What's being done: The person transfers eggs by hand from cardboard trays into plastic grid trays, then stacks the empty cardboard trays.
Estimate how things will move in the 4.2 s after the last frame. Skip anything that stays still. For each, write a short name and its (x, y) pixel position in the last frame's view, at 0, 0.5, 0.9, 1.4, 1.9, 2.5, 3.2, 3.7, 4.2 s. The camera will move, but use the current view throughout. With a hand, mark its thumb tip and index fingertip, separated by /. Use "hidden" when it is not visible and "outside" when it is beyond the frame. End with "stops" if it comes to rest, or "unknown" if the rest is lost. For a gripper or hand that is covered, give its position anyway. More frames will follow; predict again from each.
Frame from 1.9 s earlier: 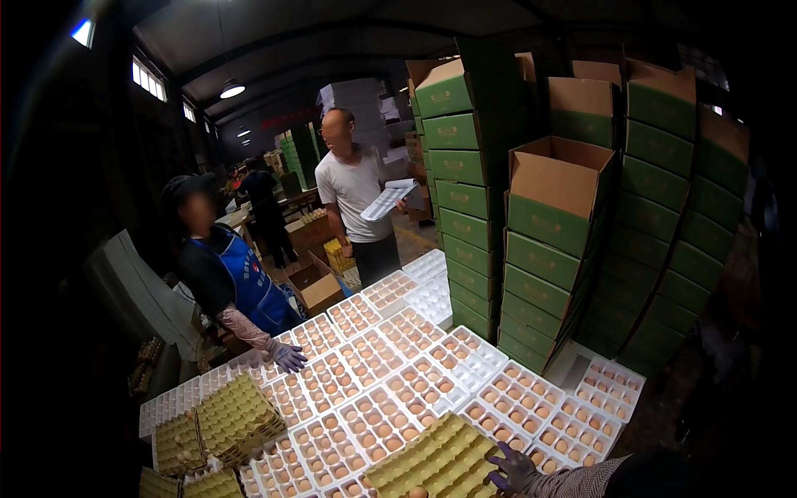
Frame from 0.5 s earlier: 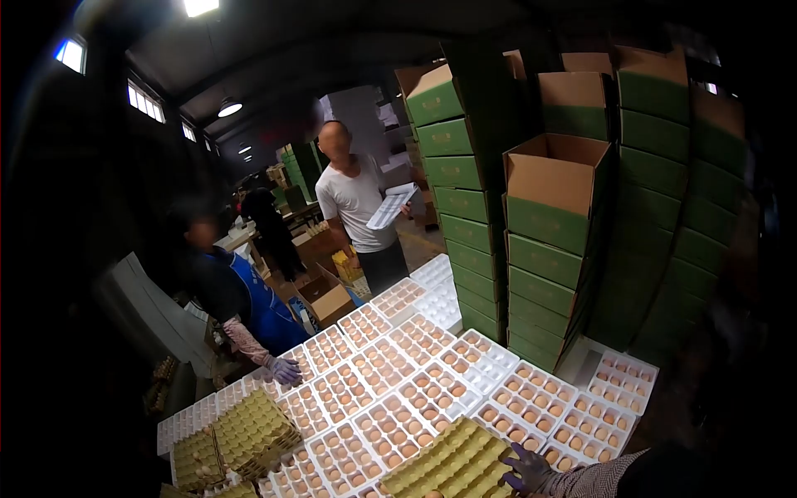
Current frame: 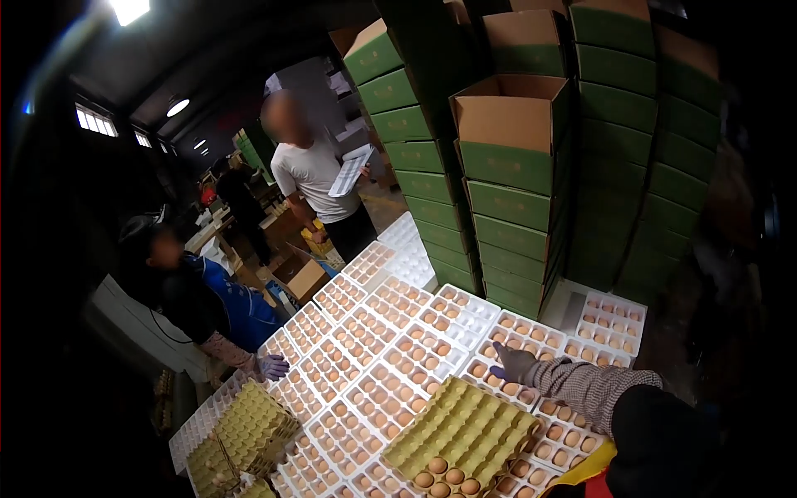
handful of brown eggs: (432, 479) (432, 479) (432, 479) (432, 479) (432, 479) (432, 479) (432, 479) (432, 479) outside
handful of brown eggs: (462, 483) (462, 483) (462, 483) (462, 483) (462, 483) (462, 483) (462, 483) (462, 483) (451, 470)

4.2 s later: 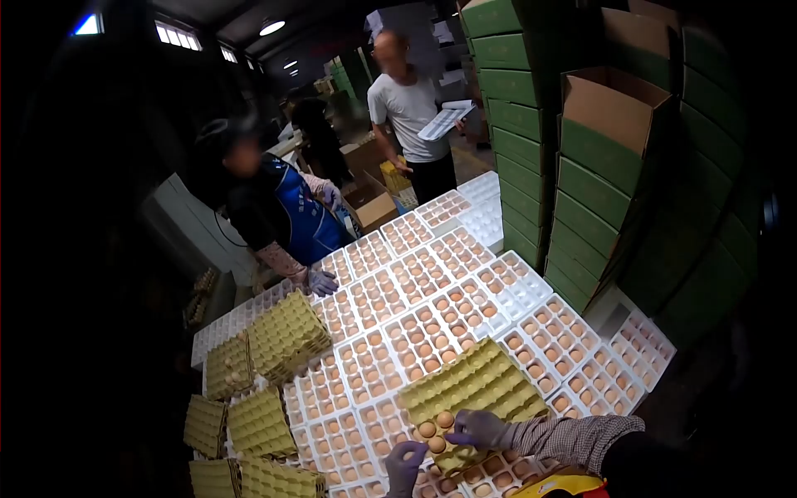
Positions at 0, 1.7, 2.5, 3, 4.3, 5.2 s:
yellow-green cardboard egg tray: (473, 401) (473, 401) (473, 401) (473, 401) (436, 421) (315, 451)
handful of brown eggs: (417, 451) hidden (471, 409) (504, 291) hidden hidden
handful of brown eggs: (456, 428) (497, 403) (542, 354) (523, 287) (520, 296) (520, 296)
left hand: (429, 452)/(422, 444) (461, 419)/(467, 411) (463, 410)/(467, 406) (517, 308)/(515, 296) (479, 461)/(465, 426) (492, 415)/(488, 412)
right hand: (455, 440)/(456, 428) (500, 396)/(492, 388) (548, 346)/(529, 352) (528, 296)/(520, 293) (509, 394)/(502, 382) (533, 422)/(528, 417)

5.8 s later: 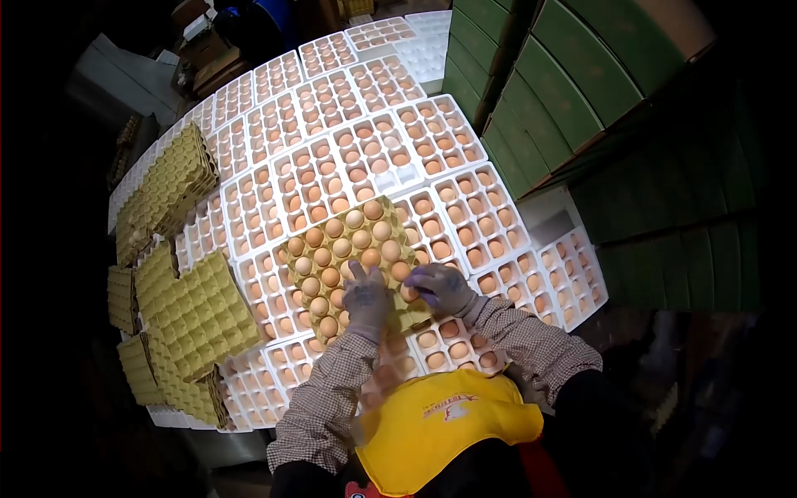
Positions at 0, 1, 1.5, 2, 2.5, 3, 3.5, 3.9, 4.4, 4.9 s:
yellow-green cardboard egg tray: (199, 316) (199, 316) (199, 316) (199, 316) (199, 316) (199, 316) (199, 316) (199, 316) (203, 317) (169, 347)
cardboard tray full of eggs: (352, 268) (352, 268) (352, 268) (352, 268) (350, 271) (347, 156) (361, 119) stops
handful of brown eggs: (364, 280) (401, 162) (395, 181) (395, 181) (395, 181) hidden hidden hidden hidden hidden
left hand: (383, 290)/(373, 274) (416, 180)/(416, 161) (387, 271)/(377, 249) (304, 313)/(284, 303) (305, 292)/(310, 295) (297, 165)/(303, 173) (320, 126)/(312, 131) (353, 283)/(341, 266) (256, 350)/(238, 325) (154, 394)/(147, 385)
right hand: (415, 290)/(407, 280) (407, 270)/(410, 246) (397, 276)/(398, 249) (374, 305)/(368, 277) (402, 253)/(407, 250) (401, 126)/(400, 133) (406, 94)/(411, 89) (452, 269)/(454, 249) (479, 348)/(475, 339) (411, 390)/(405, 380)

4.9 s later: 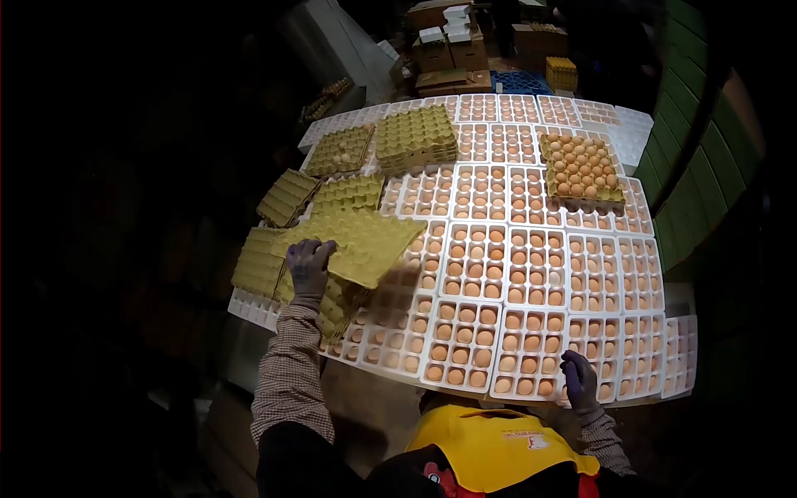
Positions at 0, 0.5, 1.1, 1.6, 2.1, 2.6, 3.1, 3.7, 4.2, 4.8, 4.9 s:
yellow-green cardboard egg tray: (349, 245) (328, 279) (389, 293) (424, 308) (424, 308) hidden hidden hidden hidden hidden hidden
stack of empty cardboard trays: (330, 305) (318, 286) (381, 301) hidden hidden hidden hidden hidden hidden hidden hidden
stack of empty cardboard trays: (259, 261) (259, 261) (259, 261) (255, 250) (298, 261) (399, 299) (400, 302) (400, 302) hidden hidden hidden
thin stack of empty cardboard trays: (288, 198) (288, 198) (288, 198) (288, 198) (288, 198) (288, 198) (288, 197) (275, 202) (375, 284) (382, 279) (382, 279)
left hand: (328, 257)/(331, 246) (287, 313)/(295, 303) (296, 285)/(293, 272) (266, 271)/(260, 255) (268, 288)/(262, 263) (343, 298)/(343, 291) (293, 220)/(284, 206) (269, 238)/(262, 217) (313, 270)/(322, 258) (358, 158)/(362, 159) (372, 137)/(376, 141)
right hand: (569, 366)/(567, 357) (330, 296)/(359, 295) (410, 303)/(418, 297) (384, 283)/(399, 269) (320, 274)/(344, 259) (440, 317)/(451, 305) (443, 318)/(455, 311) (325, 252)/(355, 236) (422, 304)/(436, 293) (419, 301)/(446, 293) (413, 296)/(440, 287)

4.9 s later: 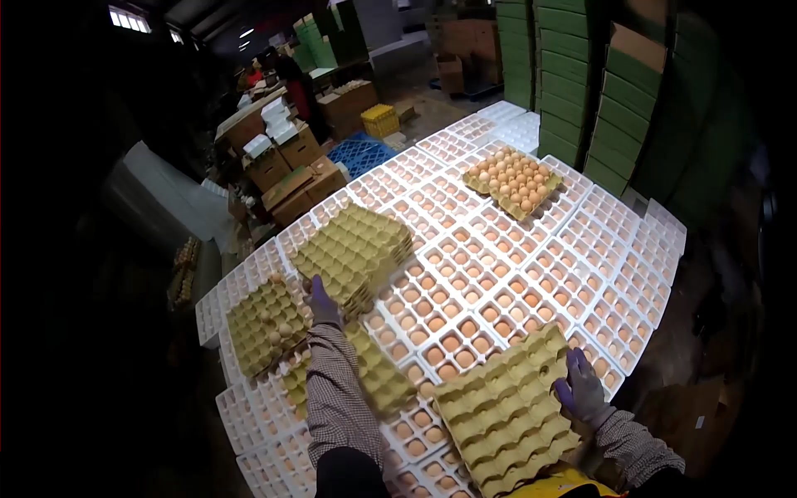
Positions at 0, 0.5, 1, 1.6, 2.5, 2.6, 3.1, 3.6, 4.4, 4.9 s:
tall stack of empty cardboard trays: (352, 254) (360, 240) (527, 399) (523, 409) (530, 415) stops
yellow-green cardboard egg tray: (355, 376) (355, 376) (355, 376) (355, 376) (355, 376) (355, 376) (355, 376) (349, 382) (550, 414) (547, 406)
pale egg: (327, 436) (327, 436) (327, 436) (327, 436) (319, 435) (318, 435) (268, 359) (256, 341) hidden hidden
left hand: (321, 282)/(320, 285) (339, 289)/(342, 288) (493, 495)/(482, 465) (489, 466)/(458, 448) (329, 443)/(317, 430) (328, 442)/(317, 429) (272, 363)/(270, 356) (375, 425)/(349, 395) (570, 479)/(580, 439) (577, 454)/(552, 435)
right hand: (561, 385)/(573, 354) (562, 385)/(583, 348) (636, 386)/(617, 357) (601, 400)/(607, 356) (588, 392)/(597, 350) (589, 392)/(596, 351) (589, 396)/(596, 352) (582, 399)/(593, 354) (612, 376)/(595, 359) (577, 373)/(556, 372)

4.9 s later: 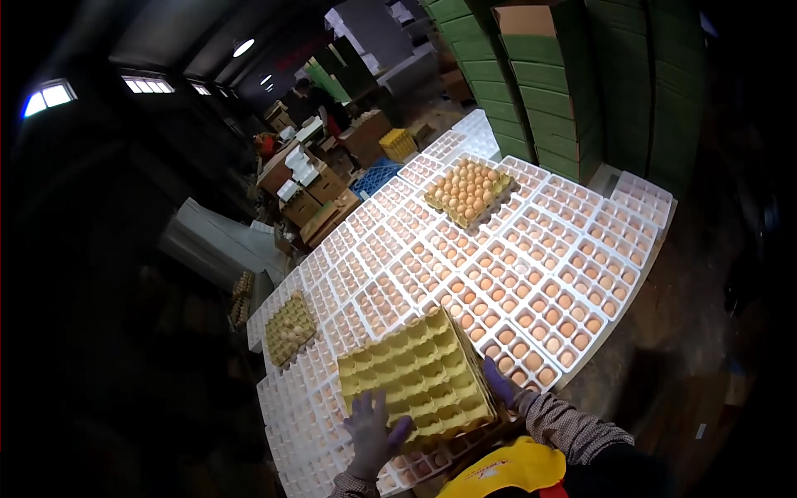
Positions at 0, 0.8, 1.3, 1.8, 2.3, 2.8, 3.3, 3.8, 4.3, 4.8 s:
tall stack of empty cardboard trays: (423, 386) (387, 391) (341, 399) (330, 402) stops
yellow-green cardboard egg tray: (411, 380) (367, 391) (312, 401) (303, 406) hidden hidden hidden hidden hidden hidden
left hand: (415, 423)/(388, 397) (356, 433)/(341, 414) (308, 427)/(314, 416) (306, 434)/(313, 422) (310, 434)/(312, 421) (309, 432)/(311, 417) (309, 432)/(309, 419) (312, 431)/(307, 421) stops
right hand: (485, 363)/(474, 362) (433, 384)/(452, 369) (404, 398)/(402, 384) (384, 419)/(385, 395) (393, 432)/(385, 417) (392, 434)/(382, 419) (391, 437)/(373, 422) (393, 439)/(359, 426) (393, 435)/(355, 428) (398, 432)/(352, 426)

